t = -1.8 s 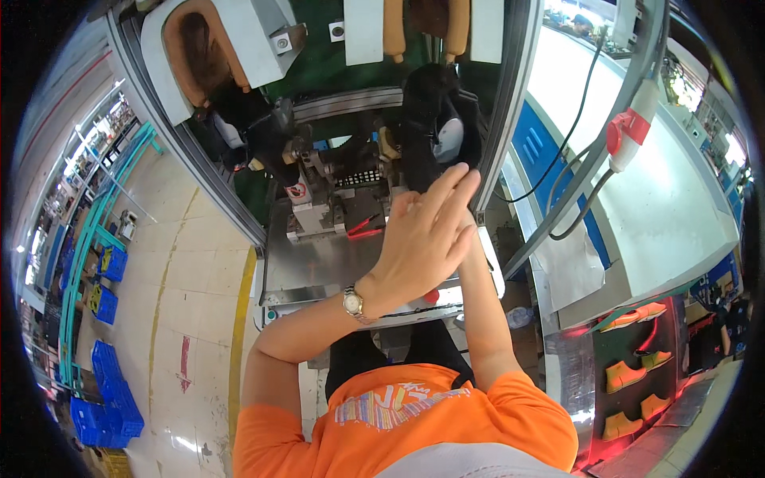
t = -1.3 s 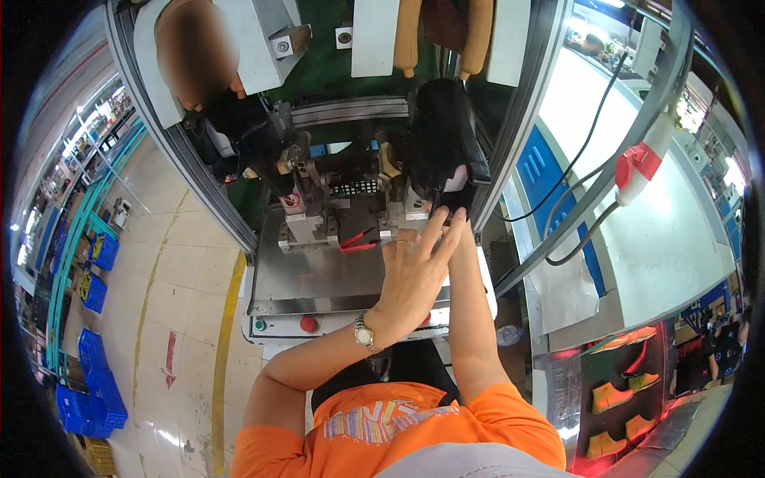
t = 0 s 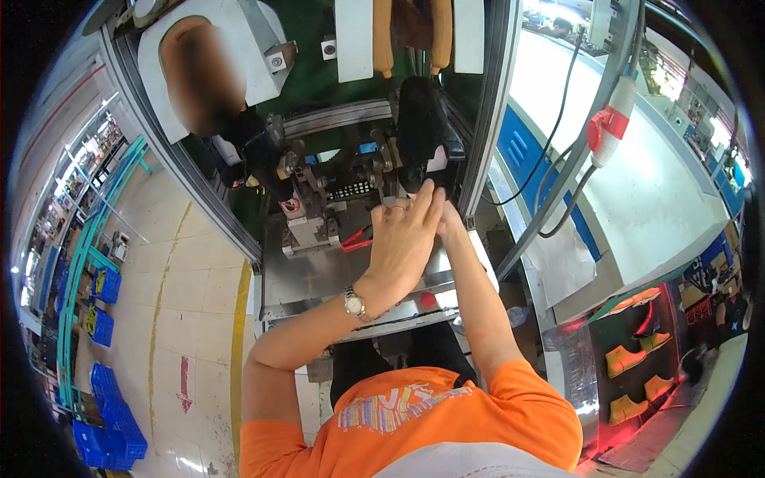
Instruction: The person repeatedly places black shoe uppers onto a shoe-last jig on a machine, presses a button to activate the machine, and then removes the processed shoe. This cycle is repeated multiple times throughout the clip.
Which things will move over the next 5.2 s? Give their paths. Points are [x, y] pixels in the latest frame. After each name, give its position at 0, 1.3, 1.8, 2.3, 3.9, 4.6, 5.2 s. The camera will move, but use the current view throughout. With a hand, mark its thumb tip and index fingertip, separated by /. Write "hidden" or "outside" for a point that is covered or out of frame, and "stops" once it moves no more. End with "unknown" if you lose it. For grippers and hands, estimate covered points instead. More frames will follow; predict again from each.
black shoe upper: [424, 131] [420, 109] stops
black shoe upper: [245, 149] [245, 149] [245, 193] [470, 285] [621, 310] hidden hidden
black shoe upper: hidden hidden hidden [632, 369] [469, 283] [299, 266] [227, 165]
left hand: [427, 228]/[443, 192] [207, 143]/[195, 124] [202, 131]/[199, 119] [522, 230]/[521, 197] [467, 353]/[479, 319] [286, 246]/[291, 240] [200, 149]/[212, 144]
right hand: [428, 188]/[418, 184] [483, 283]/[497, 266] [482, 280]/[494, 256] [470, 293]/[489, 269] [525, 350]/[534, 296] [354, 219]/[338, 222] [265, 128]/[258, 118]

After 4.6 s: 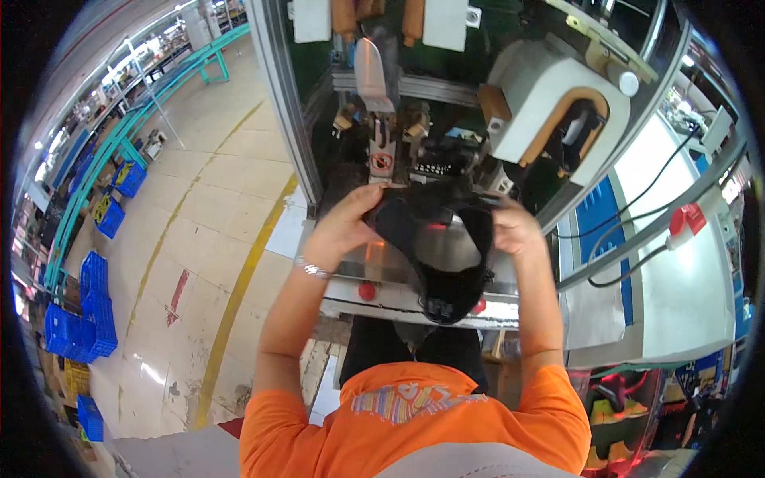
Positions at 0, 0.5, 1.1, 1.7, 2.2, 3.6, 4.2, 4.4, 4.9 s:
black shoe upper: [436, 245] [369, 95] [378, 97] [393, 91] [385, 98] [380, 79] [379, 82] [378, 81] [385, 77]
left hand: [393, 210]/[398, 204] [327, 64]/[343, 65] [348, 73]/[352, 70] [352, 50]/[345, 47] [350, 141]/[345, 127] [373, 141]/[384, 121] [375, 144]/[382, 126] [380, 142]/[381, 125] [381, 137]/[382, 119]
right hand: [484, 212]/[458, 206] [416, 75]/[409, 61] [416, 71]/[414, 61] [420, 50]/[426, 37] [413, 165]/[401, 156] [398, 144]/[394, 149] stops

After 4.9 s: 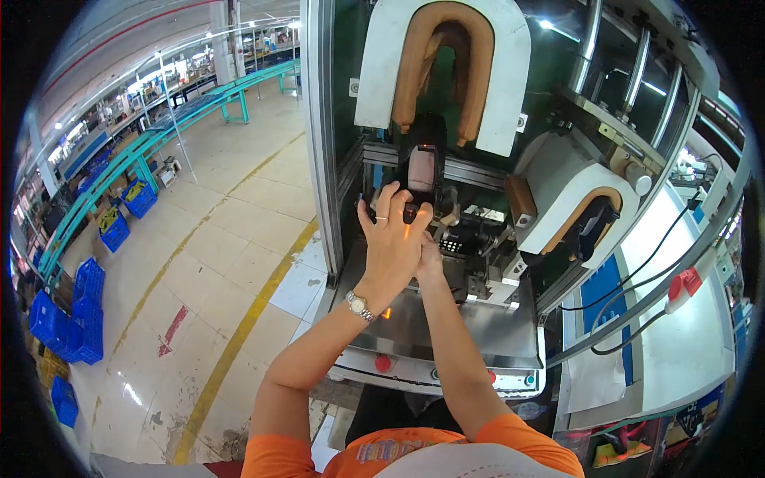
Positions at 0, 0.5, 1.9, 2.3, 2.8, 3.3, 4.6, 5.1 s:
black shoe upper: [591, 227] [591, 227] [585, 269] [569, 342] [551, 444] outside hidden [652, 444]
black shoe upper: [422, 165] [420, 168] [412, 180] stops
black shoe upper: hidden hidden hidden hidden outside hidden [623, 466] [571, 385]
left hand: [416, 226]/[420, 210] [422, 230]/[424, 210] [488, 371]/[496, 358] [551, 410]/[548, 374] [554, 424]/[555, 424] [488, 404]/[485, 403] [547, 455]/[562, 421] [545, 392]/[549, 323]
right hand: [417, 225]/[414, 230] [417, 230]/[416, 232] [613, 313]/[622, 307] [564, 398]/[574, 383] [565, 459]/[563, 452] [642, 468]/[643, 474] outside [601, 380]/[588, 362]

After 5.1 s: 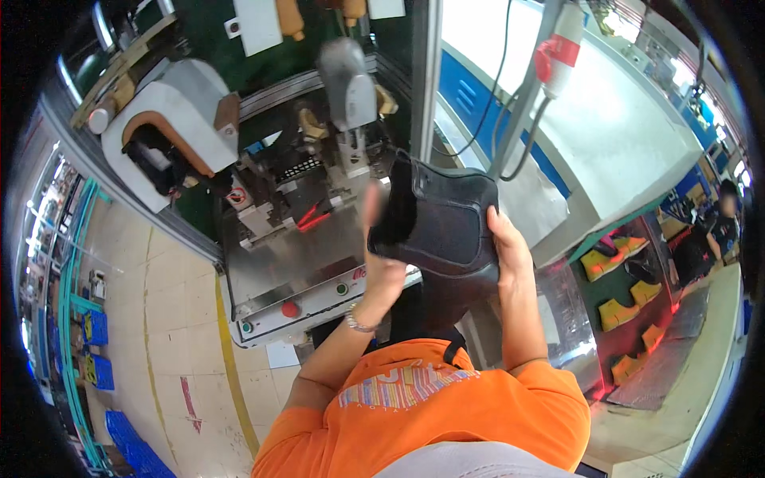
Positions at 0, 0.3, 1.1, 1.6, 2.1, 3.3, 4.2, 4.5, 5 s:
black shoe upper: [440, 239] [394, 252] [368, 111] [354, 89] [356, 90] [342, 78] stops
left hand: [378, 268]/[371, 185] [325, 198]/[345, 188] [330, 117]/[322, 114] [384, 180]/[385, 138] [376, 197]/[384, 153] [354, 273]/[358, 265] [341, 293]/[343, 288] stops
right hand: [492, 214]/[466, 200] [432, 185]/[404, 181] [401, 127]/[374, 128] [375, 146]/[365, 141] [372, 140]/[366, 137] [449, 246]/[464, 225] [462, 242]/[471, 235] [461, 242]/[471, 235] [410, 279]/[406, 263]

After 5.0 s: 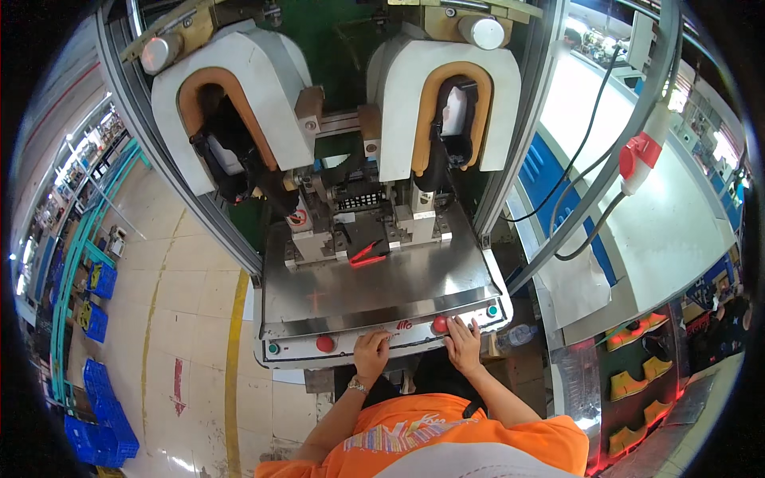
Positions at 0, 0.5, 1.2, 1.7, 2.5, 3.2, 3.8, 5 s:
black shoe upper: [233, 155] [233, 155] [214, 175] [444, 323] [634, 366] [633, 346] stops
black shoe upper: [447, 131] [447, 131] [447, 131] [447, 131] [447, 131] [447, 131] [450, 118] [457, 158]
left hand: [384, 341]/[387, 336] [350, 316]/[351, 310] [176, 131]/[174, 118] [454, 233]/[448, 220] [498, 286]/[507, 267] [479, 219]/[482, 183] [467, 193]/[471, 166] [462, 236]/[473, 228]
right hand: [449, 336]/[449, 321] [451, 332]/[451, 318] [442, 321]/[440, 310] [401, 375]/[445, 285] [628, 384]/[626, 385] [458, 201]/[453, 196] [448, 181]/[432, 178] [437, 205]/[434, 203]

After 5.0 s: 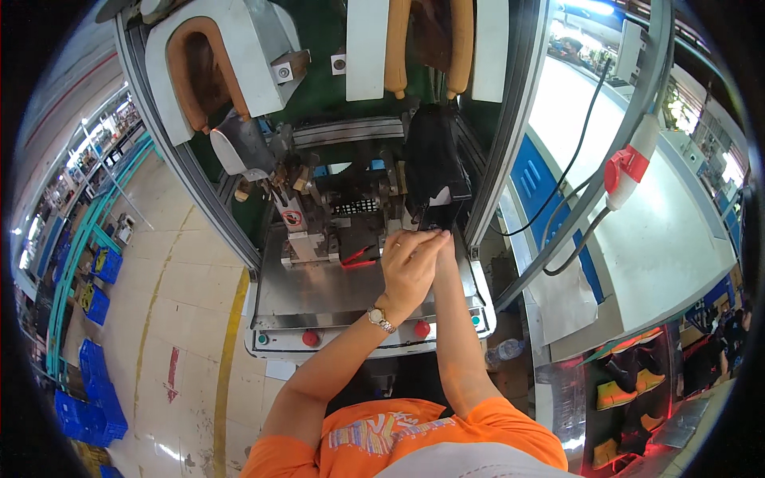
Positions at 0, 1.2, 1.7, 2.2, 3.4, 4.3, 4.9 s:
black shoe upper: [435, 170] [434, 154] stops
black shoe upper: [635, 430] [635, 430] [635, 430] [632, 426] [610, 396] [267, 329] [234, 284]
left hand: [436, 243]/[445, 235] [411, 323]/[420, 318] [246, 335]/[236, 330] [254, 329]/[263, 324] [314, 352]/[333, 360] [305, 277]/[326, 277] [236, 258]/[248, 242]
right hand: [428, 215]/[425, 213] [466, 317]/[485, 303] [602, 397]/[606, 393] [634, 434]/[645, 434] [622, 413]/[629, 405] [396, 280]/[382, 259] [312, 222]/[309, 219]

